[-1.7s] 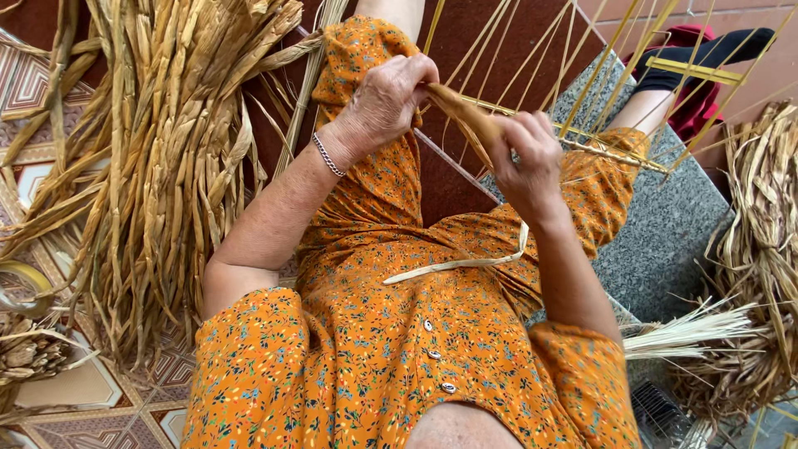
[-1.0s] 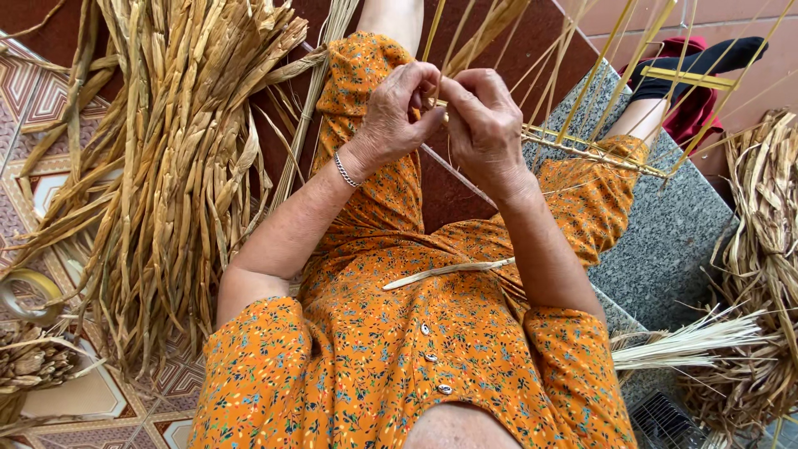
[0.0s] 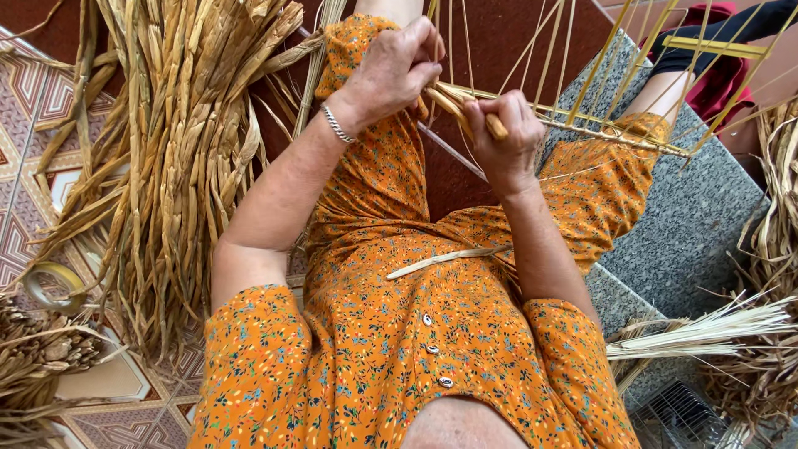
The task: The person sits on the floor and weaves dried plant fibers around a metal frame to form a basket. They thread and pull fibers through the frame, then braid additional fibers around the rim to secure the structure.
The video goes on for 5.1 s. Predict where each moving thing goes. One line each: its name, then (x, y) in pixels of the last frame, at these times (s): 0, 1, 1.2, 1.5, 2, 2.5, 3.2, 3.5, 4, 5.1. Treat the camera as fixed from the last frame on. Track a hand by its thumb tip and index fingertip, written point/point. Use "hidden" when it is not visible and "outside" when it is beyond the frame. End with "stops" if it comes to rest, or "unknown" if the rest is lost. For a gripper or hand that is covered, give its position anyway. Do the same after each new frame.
yellow metal basket frame: (580, 81) (539, 89) (549, 86) (560, 90) (572, 96) (562, 88) (552, 93) (573, 100) (569, 101) (550, 102)
dried fiber strand: (486, 118) (516, 84) (541, 116) (568, 135) (568, 121) (565, 161) (485, 131) (492, 95) (492, 98) (509, 149)
left hand: (434, 68)/(434, 58) (453, 120)/(448, 101) (467, 91)/(453, 86) (467, 75)/(459, 77) (470, 58)/(456, 68) (445, 72)/(450, 61) (455, 83)/(457, 78) (462, 106)/(474, 87) (462, 90)/(469, 76) (464, 105)/(483, 89)
right hand: (470, 106)/(484, 116) (536, 79)/(575, 88) (565, 127)/(578, 135) (644, 171)/(644, 173) (665, 179)/(669, 178) (486, 107)/(506, 108) (487, 141)/(502, 143) (512, 91)/(518, 57) (488, 86)/(490, 80) (511, 176)/(525, 157)

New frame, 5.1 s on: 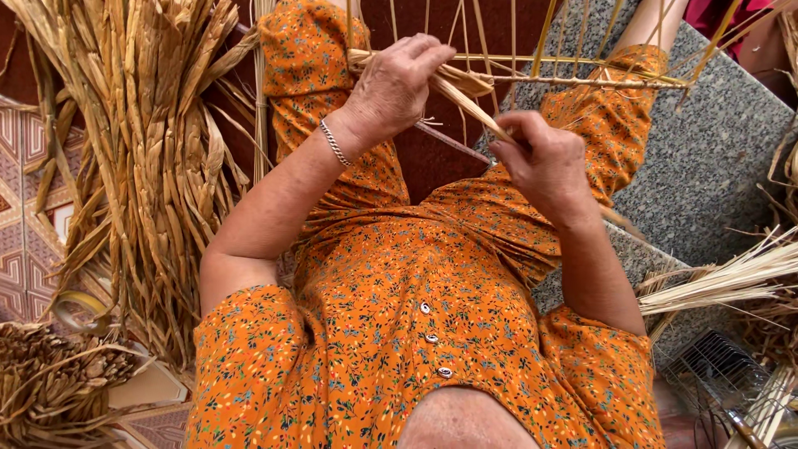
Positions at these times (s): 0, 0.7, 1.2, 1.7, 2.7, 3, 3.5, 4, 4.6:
yellow metal basket frame: (524, 56) (535, 55) (520, 54) (526, 59) (543, 56) (534, 53) (530, 53) (511, 37) (499, 29)
dried fiber strand: (484, 116) (431, 29) (518, 48) (571, 98) (470, 81) (486, 93) (475, 89) (460, 84) (473, 96)
left hand: (431, 76)/(447, 55) (427, 36)/(422, 3) (459, 71)/(465, 65) (443, 51)/(445, 31) (450, 55)/(445, 42) (471, 69)/(471, 64) (477, 51)/(471, 43) (377, 59)/(374, 48) (195, 70)/(165, 70)
right hand: (489, 146)/(501, 122) (454, 36)/(456, 41) (502, 51)/(512, 24) (489, 97)/(513, 109) (472, 61)/(475, 57) (491, 63)/(498, 47) (481, 73)/(497, 82) (481, 76)/(491, 80) (493, 80)/(500, 77)

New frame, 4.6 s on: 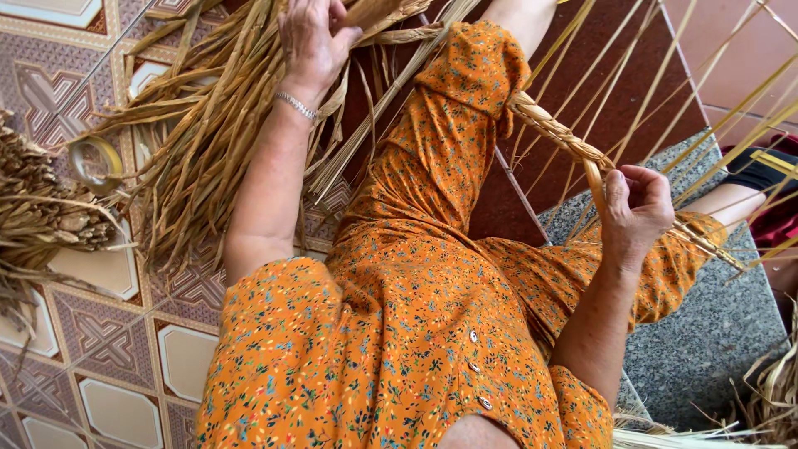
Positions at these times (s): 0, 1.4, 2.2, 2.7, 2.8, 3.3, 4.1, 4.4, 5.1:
yellow metal basket frame: (648, 131) (690, 166) (675, 161) (649, 157) (654, 160) (670, 158) (666, 162) stops
dried fiber strand: (592, 172) (616, 173) (614, 173) (642, 181) (676, 166) (641, 109) (682, 140) (704, 205) (668, 245)
dried fiber strand with curled tip: hidden (725, 247) (721, 240) (725, 240) (735, 244) (720, 241) (713, 244) (708, 244) (653, 255)
left hand: (360, 26)/(339, 13) (607, 156)/(600, 150) (612, 130)/(656, 71) (587, 140)/(590, 136) (592, 146)/(598, 141) (611, 127)/(624, 108) (619, 135)/(623, 138) (623, 144)/(611, 143) (632, 147)/(639, 115)
right hand: (618, 169)/(626, 169) (641, 154)/(649, 162) (619, 178)/(647, 168) (664, 188)/(658, 192) (708, 167)/(708, 169) (646, 133)/(645, 120) (656, 134)/(664, 132) (646, 169)/(648, 175) (613, 229)/(617, 230)

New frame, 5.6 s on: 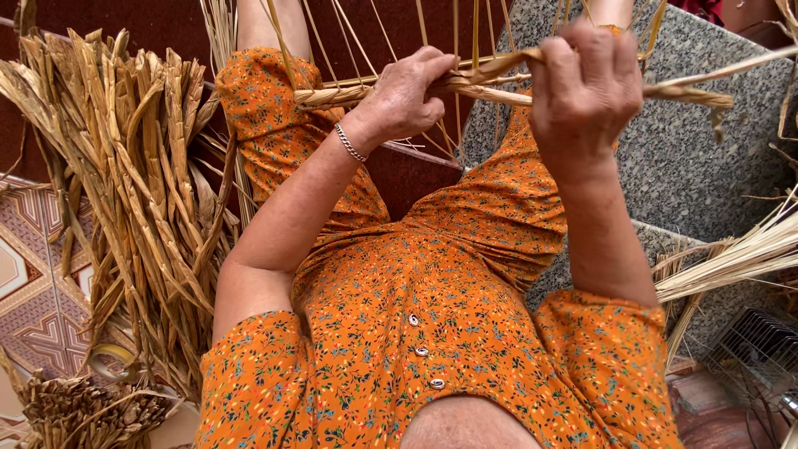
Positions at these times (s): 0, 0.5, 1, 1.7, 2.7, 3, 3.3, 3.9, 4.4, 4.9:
yellow metal basket frame: (476, 60) (477, 54) (473, 58) (472, 57) (465, 61) (465, 59) (465, 59) (460, 55) (442, 67) (443, 71)
dried fiber strand: (511, 97) (537, 140) (540, 139) (482, 117) (477, 11) (488, 12) (493, 26) (560, 81) (554, 90) (543, 108)
dried fiber strand with curled tip: (574, 62) (589, 50) (591, 107) (590, 102) (585, 101) (585, 101) (585, 101) (549, 122) (549, 120) (542, 133)
left hand: (440, 89)/(455, 68) (470, 93)/(448, 91) (445, 62)/(444, 55) (447, 57)/(442, 30) (453, 67)/(460, 68) (452, 72)/(457, 49) (416, 69)/(424, 35) (285, 42)/(282, 35) (258, 44)/(252, 54) (263, 28)/(245, 14)
right hand: (534, 51)/(545, 58) (573, 67)/(623, 52) (657, 106)/(681, 95) (471, 100)/(484, 86) (480, 47)/(486, 31) (481, 39)/(516, 5) (488, 54)/(502, 26) (574, 78)/(573, 82) (580, 94)/(600, 77) (586, 100)/(596, 89)

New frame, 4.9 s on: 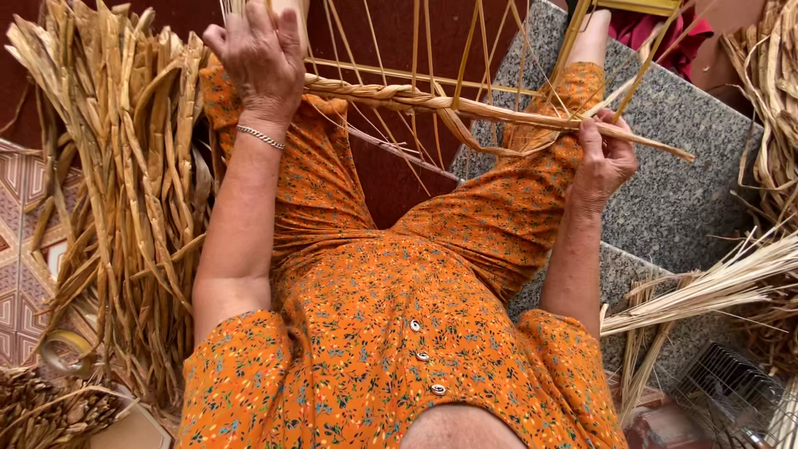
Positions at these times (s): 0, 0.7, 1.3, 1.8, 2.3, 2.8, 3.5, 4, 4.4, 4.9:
yellow metal basket frame: (455, 75) (446, 68) (471, 61) (461, 56) (468, 60) (437, 54) (450, 41) (450, 41) (450, 41) (474, 50)
dried fiber strand: (549, 121) (549, 120) (548, 106) (532, 130) (534, 105) (534, 108) (537, 97) stops
dried fiber strand with curled tip: (542, 146) (535, 169) (568, 177) (574, 188) (568, 171) (568, 171) (568, 171) (568, 171) (568, 171) (505, 161)
long dried fiber strand: hidden hidden hidden hidden hidden hidden hidden (277, 205) (419, 185) (604, 159)
left hand: (284, 9)/outside outside outside (501, 77)/(485, 63) (568, 69)/(569, 38) (602, 43)/(584, 10) (210, 160)/(191, 155) (400, 128)/(400, 124) (440, 111)/(446, 94) (464, 97)/(473, 86)
right hand: (590, 117)/(600, 108) (521, 162)/(538, 166) (596, 141)/(616, 127) (563, 162)/(573, 160) (575, 95)/(583, 98) (597, 85)/(599, 85) (620, 107)/(648, 84) (420, 138)/(415, 109) unknown

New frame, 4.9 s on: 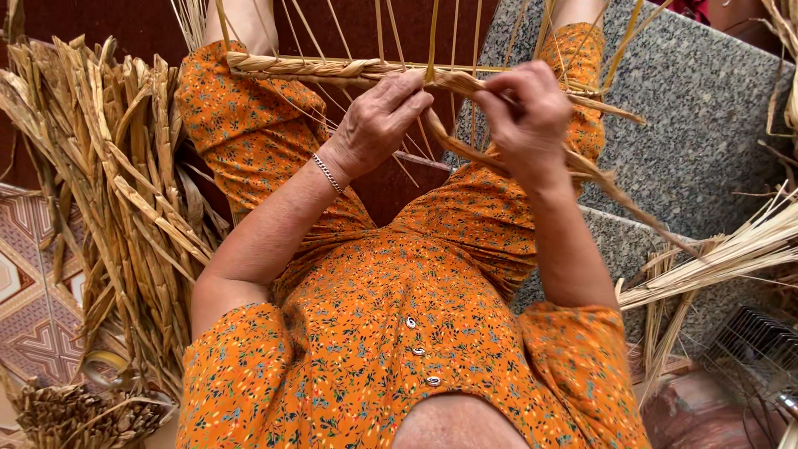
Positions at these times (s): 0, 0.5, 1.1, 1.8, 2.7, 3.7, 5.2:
dried fiber strand with curled tip: (486, 160) (483, 121) (571, 86) (504, 63) (584, 104) (531, 131) (591, 120)
long dried fiber strand: (567, 152) (567, 124) (531, 125) (551, 140) (546, 145) (545, 146) (626, 98)
left hand: (419, 105)/(426, 94) (433, 75)/(437, 68) (447, 88)/(454, 62) (452, 88)/(450, 72) (455, 69)/(455, 61) (443, 30)/(448, 7) (451, 101)/(478, 63)
right hand: (485, 92)/(494, 92) (467, 84)/(478, 77) (512, 65)/(540, 73) (493, 73)/(501, 48) (547, 100)/(559, 99) (485, 134)/(496, 113) (511, 68)/(524, 72)

